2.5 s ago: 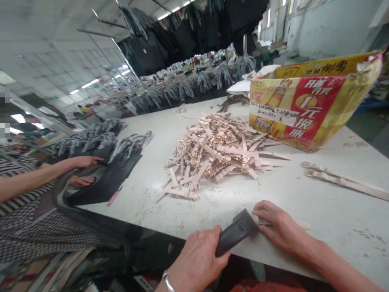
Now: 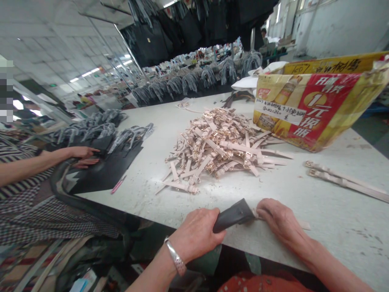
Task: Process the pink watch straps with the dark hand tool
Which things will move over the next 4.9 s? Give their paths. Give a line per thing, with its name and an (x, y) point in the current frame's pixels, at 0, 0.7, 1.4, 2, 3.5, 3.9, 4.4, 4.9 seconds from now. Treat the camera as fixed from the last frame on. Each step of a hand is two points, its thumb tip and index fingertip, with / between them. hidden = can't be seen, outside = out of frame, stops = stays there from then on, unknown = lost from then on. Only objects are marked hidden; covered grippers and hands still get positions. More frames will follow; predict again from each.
dark handheld trimmer: (232, 217) (229, 218) (240, 220) (236, 210) (244, 233) (252, 221) (253, 225) (224, 211)
pink strap with gold buckle: (278, 220) (275, 218) (274, 219) (273, 219) (266, 223) (271, 221) (273, 223) (270, 223)
left hand: (221, 230)/(216, 227) (220, 236)/(215, 227) (229, 234)/(225, 226) (233, 227)/(224, 225) (241, 253)/(234, 255) (250, 242)/(243, 244) (250, 249)/(244, 251) (219, 227)/(212, 227)
right hand: (259, 209)/(260, 216) (271, 220)/(266, 215) (271, 219)/(265, 213) (270, 220)/(270, 219) (271, 225)/(269, 214) (271, 225)/(269, 214) (273, 225)/(269, 216) (269, 226)/(265, 214)

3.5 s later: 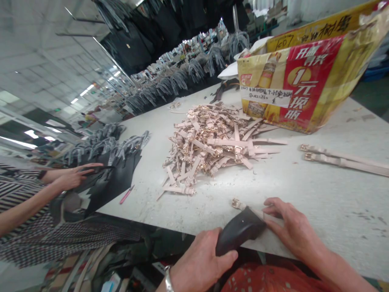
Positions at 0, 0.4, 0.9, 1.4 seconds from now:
dark handheld trimmer: (239, 230) (246, 218) (247, 222) (217, 211)
left hand: (235, 252)/(230, 253) (244, 240)/(239, 241) (243, 248)/(240, 248) (212, 228)/(207, 228)

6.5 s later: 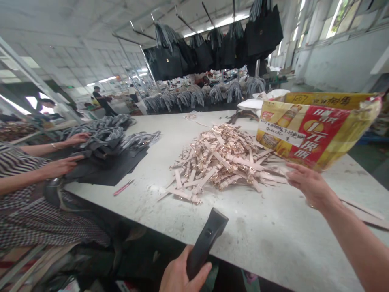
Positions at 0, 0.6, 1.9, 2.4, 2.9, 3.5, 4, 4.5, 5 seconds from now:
dark handheld trimmer: (207, 241) (220, 240) (245, 227) (227, 232) (234, 240) (234, 239) (246, 248) (244, 244) (248, 248)
pink strap with gold buckle: (281, 170) (275, 234) (280, 239) (276, 238) (281, 248) (284, 251) (284, 253) (284, 251) (291, 256)
left hand: (207, 261)/(204, 258) (219, 262)/(212, 254) (242, 244)/(231, 243) (225, 250)/(214, 247) (230, 261)/(220, 258) (228, 257)/(219, 255) (238, 267)/(231, 260) (238, 262)/(228, 254) (240, 265)/(231, 256)
right hand: (286, 173)/(282, 166) (292, 239)/(282, 229) (264, 232)/(261, 227) (264, 236)/(262, 236) (268, 249)/(263, 253) (273, 251)/(275, 254) (274, 249)/(272, 248) (278, 251)/(274, 249) (281, 253)/(272, 249)

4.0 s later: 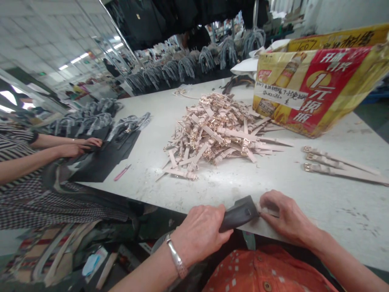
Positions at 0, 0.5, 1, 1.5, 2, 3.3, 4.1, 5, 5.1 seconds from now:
dark handheld trimmer: (237, 214) (236, 211) (238, 214) (238, 213) (235, 214) (254, 209) (257, 202) (248, 193) (239, 189)
pink strap with gold buckle: (274, 213) (274, 212) (281, 216) (282, 215) (281, 213) (293, 214) (290, 208) (284, 208) (288, 205)
left hand: (229, 231)/(223, 225) (229, 227)/(221, 220) (231, 228)/(223, 222) (228, 227)/(222, 222) (226, 227)/(220, 221) (242, 221)/(235, 214) (246, 213)/(238, 206) (241, 205)/(233, 199) (234, 202)/(226, 198)
right hand: (265, 211)/(263, 210) (268, 213)/(265, 211) (271, 214)/(263, 211) (265, 213)/(263, 216) (269, 210)/(269, 213) (282, 212)/(278, 210) (283, 213)/(279, 209) (275, 211)/(272, 208) (279, 205)/(274, 202)

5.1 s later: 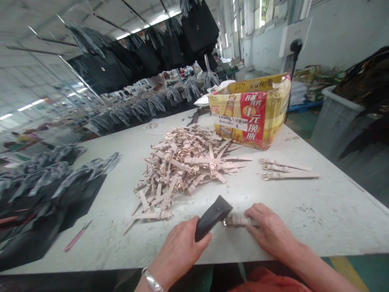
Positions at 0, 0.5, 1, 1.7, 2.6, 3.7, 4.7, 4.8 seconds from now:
dark handheld trimmer: (212, 217) (190, 231) (191, 240) (200, 241) (209, 234) (214, 236) (228, 236) (227, 233)
pink strap with gold buckle: (252, 221) (283, 175) (287, 178) stops
pink strap with gold buckle: hidden hidden (219, 173) (243, 223) (241, 231) (248, 231) (255, 233) (255, 232)
left hand: (208, 235)/(202, 232) (185, 250)/(181, 251) (185, 262)/(181, 258) (195, 264)/(188, 263) (202, 252)/(197, 253) (206, 257)/(202, 257) (220, 255)/(215, 250) (219, 250)/(214, 246)
right hand: (251, 222)/(247, 221) (259, 176)/(260, 169) (226, 174)/(227, 172) (252, 224)/(245, 214) (234, 230)/(232, 229) (241, 231)/(243, 232) (253, 236)/(245, 233) (252, 235)/(245, 231)

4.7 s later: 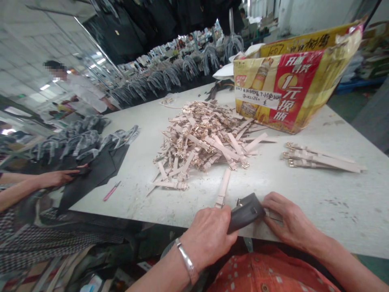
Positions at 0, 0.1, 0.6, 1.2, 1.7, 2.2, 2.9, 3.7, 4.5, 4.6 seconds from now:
dark handheld trimmer: (244, 213) (242, 211) (243, 213) (222, 211) (227, 211) (228, 209) (226, 208) (228, 208) (237, 208) (235, 208)
pink strap with gold buckle: (270, 215) (271, 214) (268, 211) (262, 210) (267, 211) (270, 210) (270, 210) (271, 210) stops
left hand: (234, 229)/(229, 223) (234, 224)/(228, 219) (232, 230)/(227, 223) (215, 229)/(209, 229) (218, 227)/(214, 224) (219, 224)/(214, 218) (218, 220)/(212, 219) (217, 222)/(212, 220) (226, 222)/(221, 216) (226, 221)/(221, 216)
right hand: (268, 218)/(260, 213) (268, 216)/(260, 212) (266, 211)/(261, 213) (266, 208)/(261, 212) (258, 209)/(253, 208) (255, 204)/(256, 209) (260, 207)/(256, 208) (259, 210)/(263, 216) (261, 209)/(263, 215) (262, 207)/(263, 212)

